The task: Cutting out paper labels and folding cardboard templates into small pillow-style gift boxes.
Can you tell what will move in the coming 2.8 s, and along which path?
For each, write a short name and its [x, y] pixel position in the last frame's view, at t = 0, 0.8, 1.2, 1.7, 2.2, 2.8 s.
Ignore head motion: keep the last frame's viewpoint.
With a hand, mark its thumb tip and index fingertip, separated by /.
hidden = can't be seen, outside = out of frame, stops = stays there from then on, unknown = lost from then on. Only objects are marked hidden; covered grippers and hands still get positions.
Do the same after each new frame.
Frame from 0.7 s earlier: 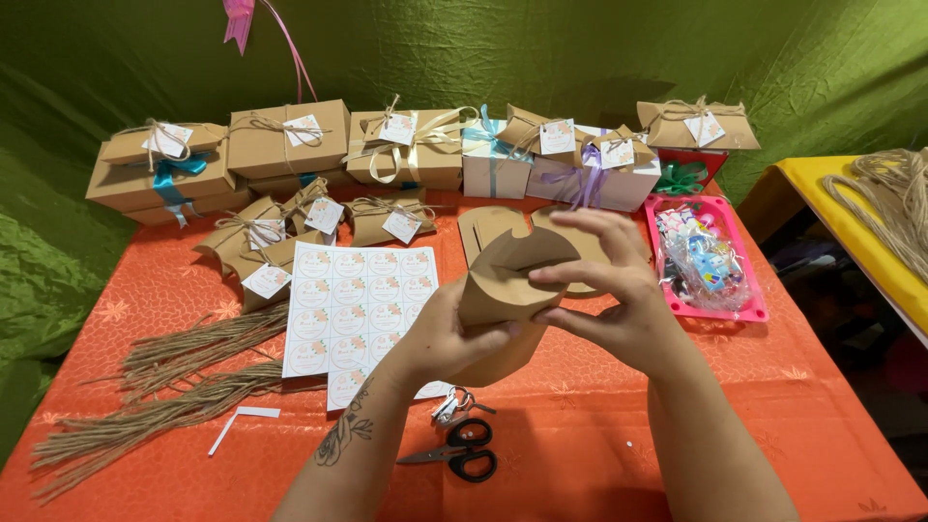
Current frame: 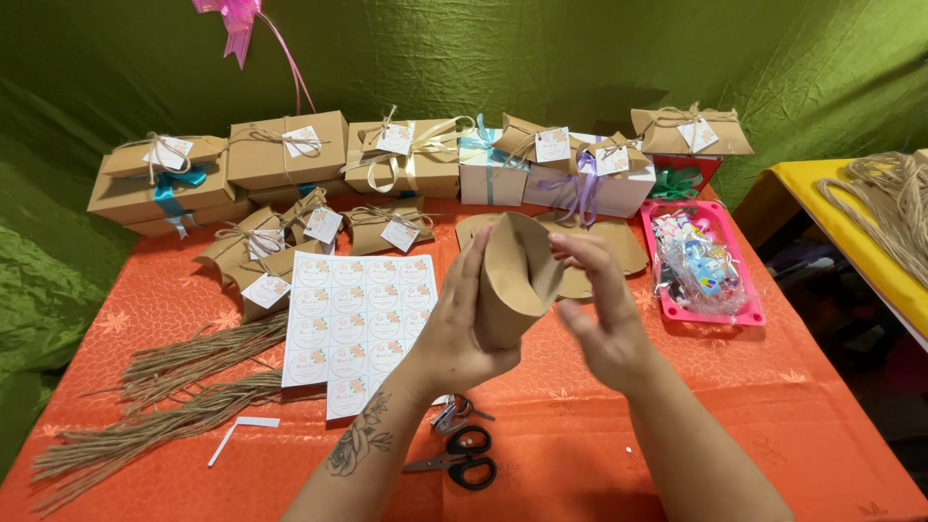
brown cardboard pillow box template: [510, 287] [531, 316] [510, 381] [502, 393] [526, 328] [458, 286]
left hand: [515, 342]/[486, 228] [523, 341]/[536, 292] [521, 333]/[524, 308] [495, 289]/[491, 307] [511, 311]/[495, 313] [536, 304]/[449, 234]
right hand: [560, 296]/[555, 233] [570, 311]/[569, 315] [545, 316]/[562, 316] [548, 302]/[554, 327] [542, 312]/[554, 303] [526, 289]/[530, 299]

